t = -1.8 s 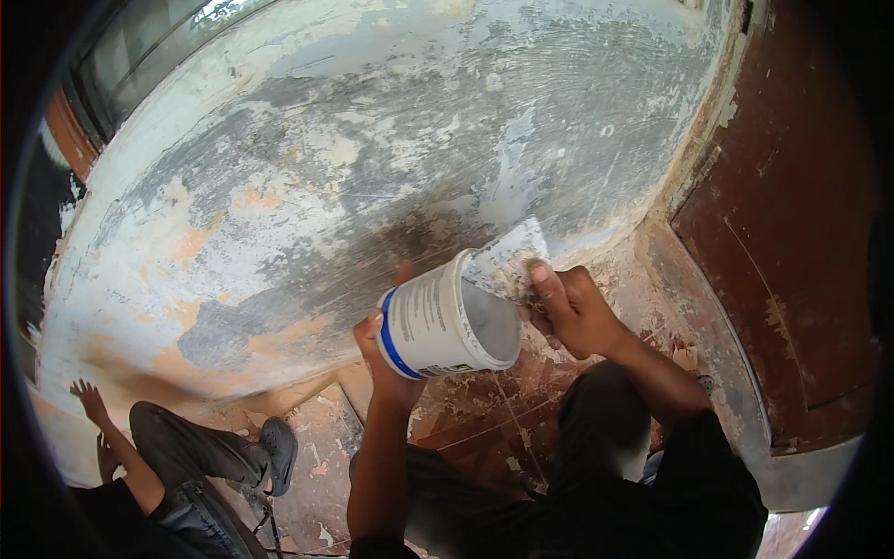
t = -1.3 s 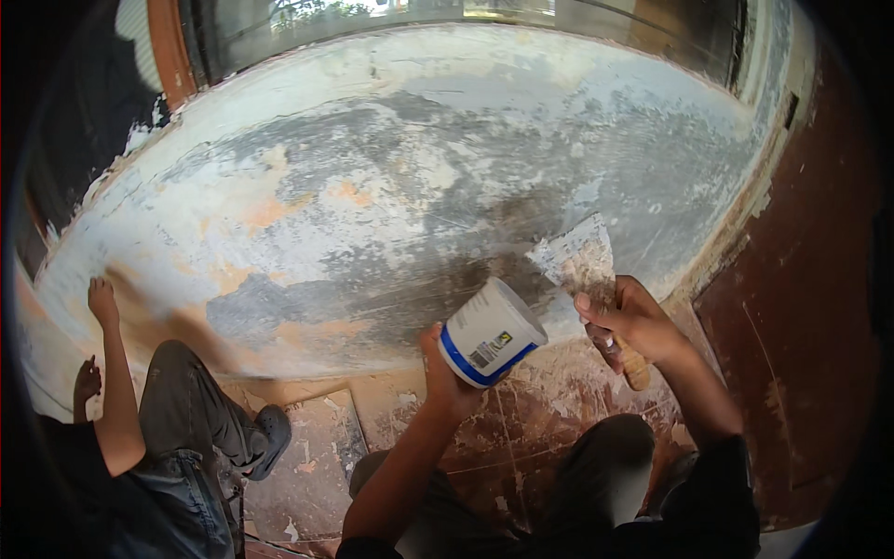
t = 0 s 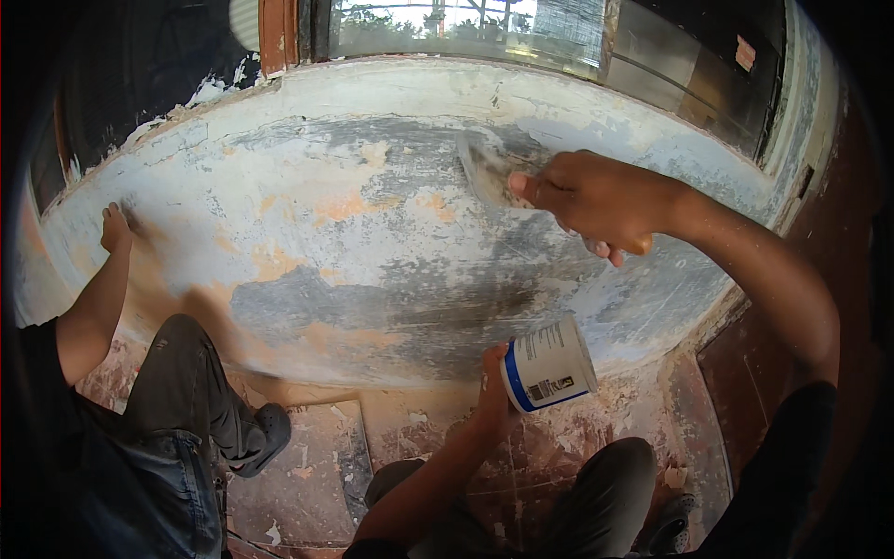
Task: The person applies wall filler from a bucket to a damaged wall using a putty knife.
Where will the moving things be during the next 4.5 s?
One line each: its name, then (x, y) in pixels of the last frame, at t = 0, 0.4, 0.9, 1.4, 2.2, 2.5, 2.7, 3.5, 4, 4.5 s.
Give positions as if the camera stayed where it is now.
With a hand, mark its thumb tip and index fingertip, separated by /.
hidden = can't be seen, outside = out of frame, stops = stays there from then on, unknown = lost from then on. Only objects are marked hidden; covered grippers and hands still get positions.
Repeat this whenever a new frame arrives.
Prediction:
white filler bucket with blue stripe: (548, 363) (544, 363) (549, 366) (551, 375) (568, 398) (557, 387) (571, 390) (565, 388) stops
putty knife with orange handle: (514, 182) (510, 171) (508, 115) (598, 117) (533, 94) (561, 133) (512, 118) (511, 109) (504, 128) (486, 115)
left hand: (502, 343)/(541, 341) (497, 341)/(536, 340) (502, 343)/(539, 342) (503, 349)/(543, 347) (523, 365)/(558, 370) (514, 358)/(552, 360) (530, 355)/(567, 361) (521, 357)/(557, 355) (516, 361)/(550, 355) (519, 364)/(553, 361)
right hand: (509, 184)/(572, 229) (514, 157)/(556, 190) (520, 104)/(559, 85) (623, 118)/(616, 118) (534, 106)/(573, 108) (549, 138)/(578, 116) (507, 118)/(543, 94) (512, 122)/(550, 100) (517, 130)/(543, 100) (506, 115)/(520, 99)

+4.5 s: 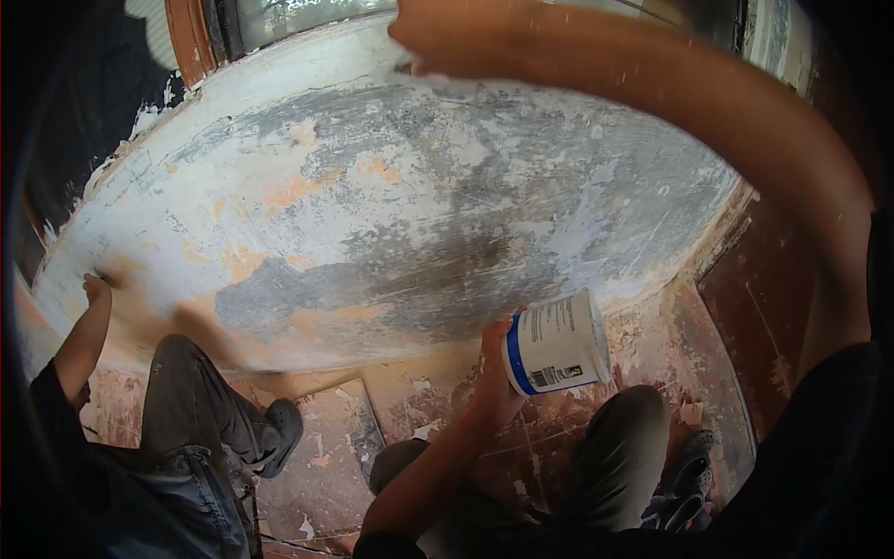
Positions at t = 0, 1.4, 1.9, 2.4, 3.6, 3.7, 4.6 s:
white filler bucket with blue stripe: (556, 344) (491, 313) (412, 391) (403, 327) (413, 290) (417, 294) (462, 303)
putty knife with orange handle: (412, 64) (697, 120) (589, 247) (633, 273) (520, 274) (526, 278) (534, 257)
left hand: (501, 317)/(538, 309) (427, 311)/(475, 292) (352, 365)/(393, 250) (351, 306)/(423, 243) (332, 318)/(368, 271) (331, 318)/(368, 272) (388, 305)/(439, 284)
right hand: (433, 59)/(446, 40) (710, 116)/(694, 141) (604, 274)/(594, 229) (648, 295)/(629, 261) (544, 305)/(546, 276) (542, 293)/(557, 276) (538, 267)/(561, 268)

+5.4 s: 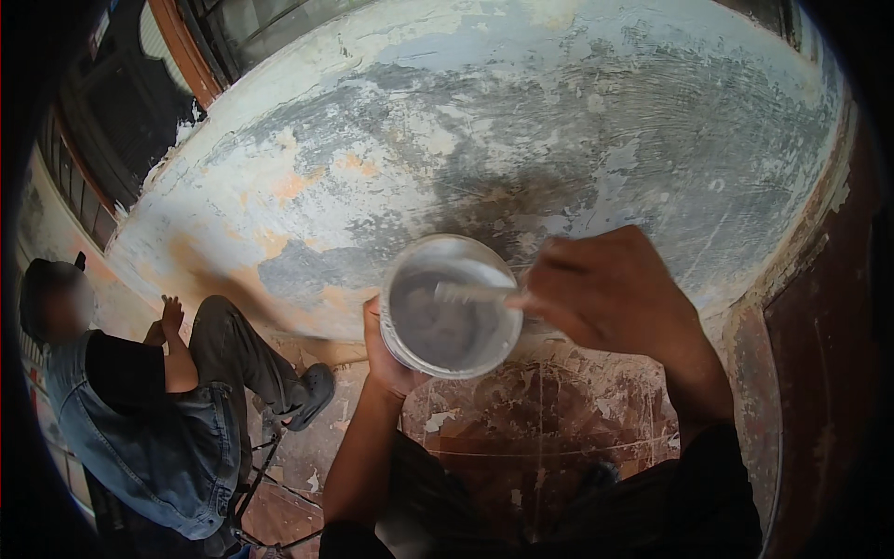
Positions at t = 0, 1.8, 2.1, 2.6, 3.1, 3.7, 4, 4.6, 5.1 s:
white filler bucket with blue stripe: (450, 306) (426, 308) (426, 314) (419, 307) (408, 284) (413, 275) (409, 280) (392, 288) (392, 295)
putty knife with orange handle: (497, 295) (446, 309) (451, 330) (453, 317) (472, 286) (494, 208) (478, 226) (470, 202) (453, 219)
left hand: (383, 294)/(430, 281) (359, 282)/(414, 256) (356, 288)/(408, 256) (348, 293)/(393, 252) (330, 287)/(369, 251) (348, 286)/(395, 252) (347, 291)/(399, 260) (336, 297)/(383, 267) (341, 300)/(386, 275)
right hand: (529, 307)/(530, 298) (491, 340)/(476, 313) (495, 360)/(480, 335) (494, 346)/(479, 324) (518, 309)/(521, 302) (525, 228)/(511, 227) (492, 234)/(486, 249) (482, 218)/(483, 233) (461, 230)/(463, 248)

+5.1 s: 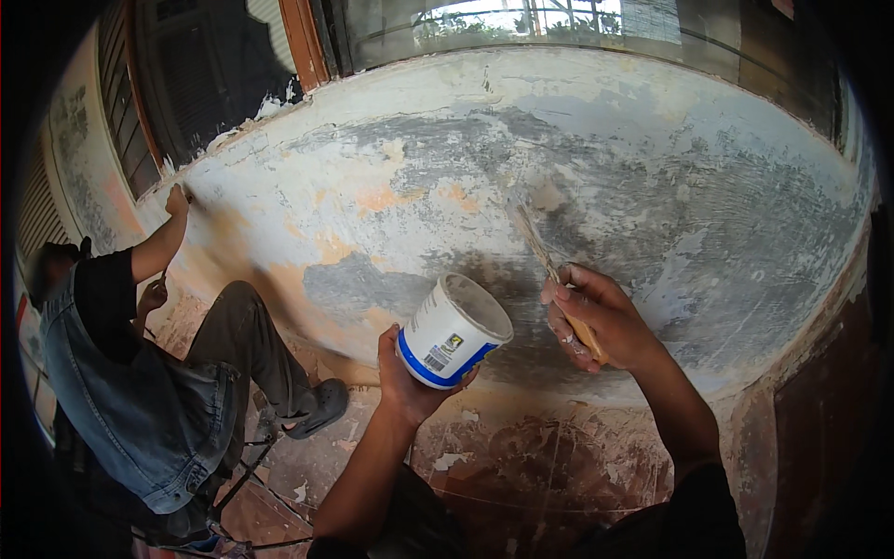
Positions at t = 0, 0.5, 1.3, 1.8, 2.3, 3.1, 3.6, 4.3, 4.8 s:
white filler bucket with blue stripe: (453, 331) (449, 333) (454, 336) (467, 338) (459, 341) (482, 356) (479, 354) (463, 348) (460, 345)
putty knife with orange handle: (552, 273) (539, 281) (643, 226) (698, 202) (779, 188) (615, 236) (588, 238) (536, 264) (535, 261)
left hand: (400, 325)/(449, 311) (395, 326)/(444, 309) (397, 326)/(448, 314) (405, 320)/(462, 314) (399, 327)/(455, 317) (417, 334)/(472, 329) (421, 335)/(472, 333) (416, 330)/(461, 327) (409, 326)/(453, 322)
right hand: (559, 285)/(552, 302) (545, 298)/(540, 312) (647, 245)/(630, 261) (697, 220)/(682, 235) (760, 211)/(755, 215) (626, 282)/(638, 294) (607, 282)/(610, 288) (559, 305)/(568, 300) (561, 306)/(567, 300)

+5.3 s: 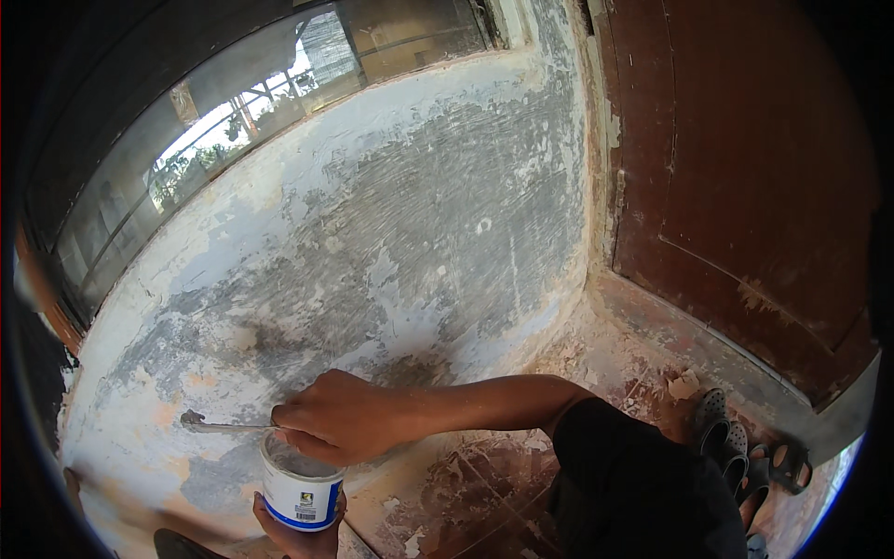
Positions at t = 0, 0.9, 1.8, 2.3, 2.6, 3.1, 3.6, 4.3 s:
white filler bucket with blue stripe: (302, 481) (308, 487) (316, 481) (309, 475) (343, 459) (372, 456) (362, 461) (357, 460)
putty knife with orange handle: (246, 428) (257, 443) (275, 431) (277, 364) (233, 336) (162, 299) (185, 294) (116, 253)
left hand: (252, 491)/(285, 466) (256, 498)/(285, 464) (262, 496)/(289, 460) (260, 497)/(284, 463) (293, 479)/(322, 447) (327, 464)/(354, 440) (314, 467)/(343, 445) (307, 466)/(334, 440)
right hand: (292, 441)/(301, 429) (296, 451)/(307, 440) (307, 442)/(323, 436) (309, 388)/(307, 383) (245, 334)/(264, 326) (155, 300)/(176, 266) (176, 276)/(185, 249) (91, 219)/(91, 206)

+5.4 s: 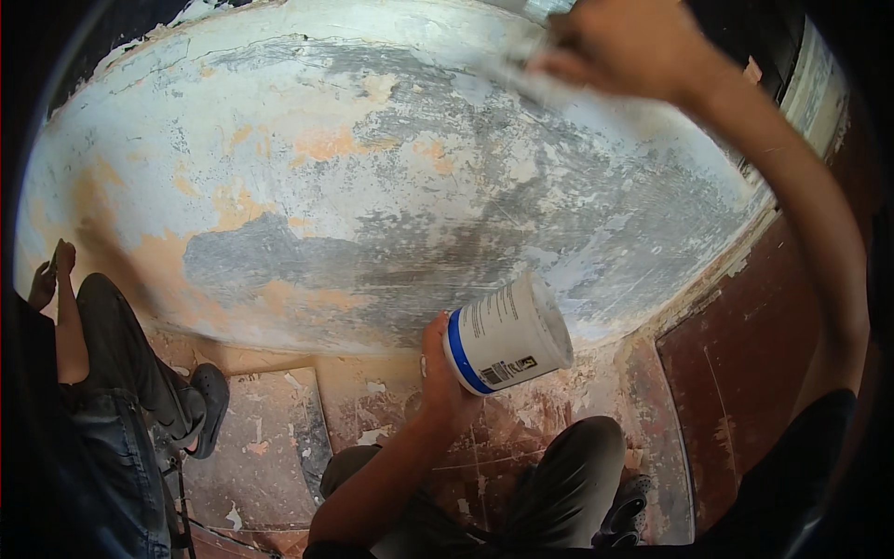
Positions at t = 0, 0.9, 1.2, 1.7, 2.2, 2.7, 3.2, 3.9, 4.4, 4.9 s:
white filler bucket with blue stripe: (507, 334) (518, 337) (517, 337) (520, 338) (518, 338) (512, 336) (525, 343) (518, 343) stops
putty knife with orange handle: (534, 70) (513, 84) outside outside outside (471, 0) (429, 14) hidden hidden (375, 18)
left hand: (441, 314)/(489, 304) (450, 314)/(497, 306) (451, 317)/(499, 307) (452, 317)/(501, 310) (480, 331)/(482, 307) (446, 317)/(492, 312) (490, 331)/(495, 317) (467, 328)/(494, 314) (451, 315)/(499, 307) (452, 324)/(496, 311)
right hand: (550, 57)/(596, 43) (502, 87)/(538, 65) outside outside outside outside outside outside outside outside

